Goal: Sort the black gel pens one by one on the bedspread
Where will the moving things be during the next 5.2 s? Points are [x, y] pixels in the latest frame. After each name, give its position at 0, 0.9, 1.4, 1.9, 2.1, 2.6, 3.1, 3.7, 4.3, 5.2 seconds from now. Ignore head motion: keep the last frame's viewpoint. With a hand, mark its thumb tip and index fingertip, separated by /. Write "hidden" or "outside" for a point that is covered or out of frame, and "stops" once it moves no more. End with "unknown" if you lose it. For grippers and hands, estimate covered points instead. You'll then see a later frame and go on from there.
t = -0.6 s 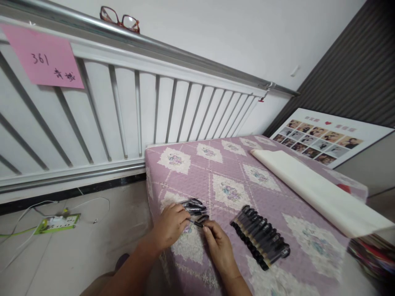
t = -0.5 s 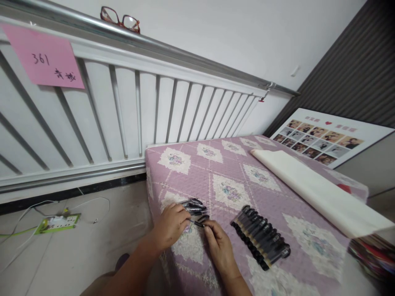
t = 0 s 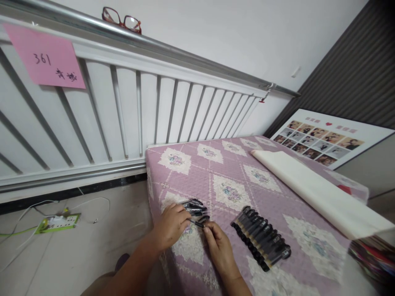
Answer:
black gel pen: [193, 219] [188, 213] [189, 213] [191, 216] [193, 218] [196, 221] [205, 222] [237, 217] [242, 216] [242, 216]
clear pen cap with black clip: [202, 221] [200, 224] [209, 220] [210, 222] [208, 222] [204, 223] [215, 223] [254, 214] [247, 211] [247, 211]
left hand: [189, 220]/[191, 220] [180, 210]/[182, 209] [182, 211]/[184, 211] [183, 215]/[186, 215] [185, 217]/[188, 217] [190, 222]/[193, 221] [193, 226]/[207, 224] [188, 216]/[196, 215] [176, 203]/[181, 201] [183, 211]/[186, 210]
right hand: [206, 226]/[203, 229] [201, 227]/[200, 218] [209, 224]/[208, 219] [209, 224]/[206, 218] [208, 224]/[206, 217] [207, 226]/[205, 219] [215, 223]/[214, 216] [250, 212]/[250, 206] [261, 212]/[260, 207] [242, 208]/[237, 204]

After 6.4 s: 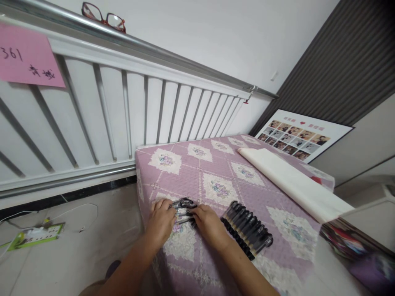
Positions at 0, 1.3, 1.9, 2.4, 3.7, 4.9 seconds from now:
left hand: [174, 216]/[177, 214] [180, 222]/[182, 221] [183, 222]/[184, 222] [184, 221]/[188, 219] [181, 212]/[183, 209] [187, 216]/[189, 214]
right hand: [195, 214]/[190, 214] [201, 216]/[199, 217] [208, 226]/[205, 223] [208, 221]/[204, 218] [205, 206]/[201, 202] [207, 208]/[203, 208]

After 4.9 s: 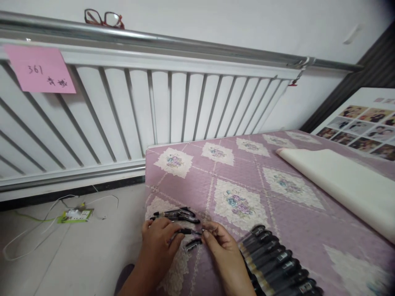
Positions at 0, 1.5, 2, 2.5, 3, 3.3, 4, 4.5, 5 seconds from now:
right hand: [202, 229]/[201, 227] [194, 237]/[193, 231] [194, 235]/[192, 232] [194, 235]/[192, 235] [197, 234]/[195, 225] [196, 233]/[193, 236] [196, 232]/[193, 229] [195, 232]/[192, 232] [194, 232]/[191, 234]

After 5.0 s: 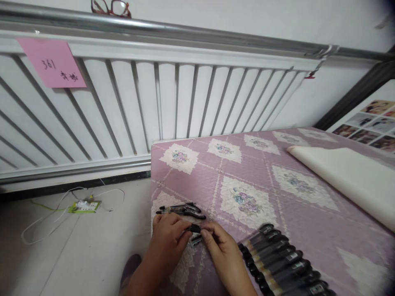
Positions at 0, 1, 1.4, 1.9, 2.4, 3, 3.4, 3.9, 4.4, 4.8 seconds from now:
clear pen cap with black clip: [196, 240] [196, 240] [196, 240] [197, 239] [200, 237] [211, 225] [205, 229] [203, 228] [210, 225] [211, 225]
left hand: [188, 230]/[193, 226] [186, 229]/[191, 224] [185, 228]/[190, 224] [176, 221]/[182, 216] [179, 224]/[185, 219] [177, 223]/[183, 219] [181, 228]/[188, 225] [184, 230]/[189, 224] [182, 227]/[186, 228] [183, 226]/[187, 229]
right hand: [202, 228]/[198, 230] [200, 230]/[197, 224] [202, 228]/[198, 228] [203, 243]/[197, 236] [202, 239]/[196, 237] [209, 225]/[208, 220] [204, 229]/[199, 222] [203, 229]/[199, 222] [208, 226]/[206, 216] [209, 225]/[206, 215]

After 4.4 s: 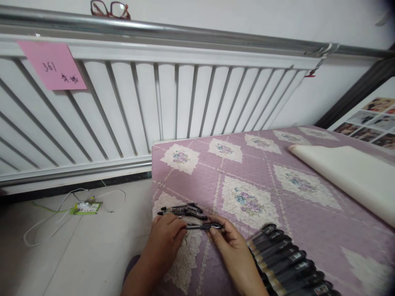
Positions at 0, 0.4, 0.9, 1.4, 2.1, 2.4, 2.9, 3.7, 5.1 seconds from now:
black gel pen: [193, 226] [194, 226] [199, 220] [215, 227] [250, 230] [253, 230] stops
clear pen cap with black clip: [212, 225] [213, 225] [211, 212] [227, 221] [263, 228] [266, 228] stops
left hand: [183, 228]/[188, 228] [184, 227]/[188, 229] [189, 225]/[192, 225] [204, 234]/[207, 233] [241, 229]/[240, 229] [244, 233]/[244, 230] [245, 234]/[245, 230] [245, 233]/[250, 231] [235, 238]/[221, 219]
right hand: [210, 226]/[207, 217] [210, 225]/[208, 216] [216, 234]/[214, 221] [213, 278]/[202, 268] [326, 289]/[307, 269] [358, 291]/[334, 272] [358, 287]/[335, 269] [334, 280]/[309, 258] [335, 274]/[312, 255]

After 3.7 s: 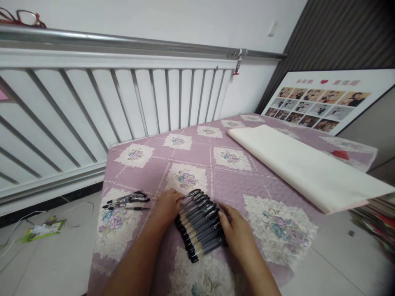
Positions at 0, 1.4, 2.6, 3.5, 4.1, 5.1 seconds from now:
left hand: [180, 200]/[186, 198] [165, 204]/[160, 193] [173, 200]/[165, 189] [184, 199]/[182, 189] [138, 208]/[144, 202] [141, 210]/[147, 209]
right hand: [221, 210]/[215, 203] [223, 206]/[219, 200] [213, 201]/[209, 195] [214, 195]/[213, 190] [185, 196]/[182, 191] [153, 209]/[148, 204]

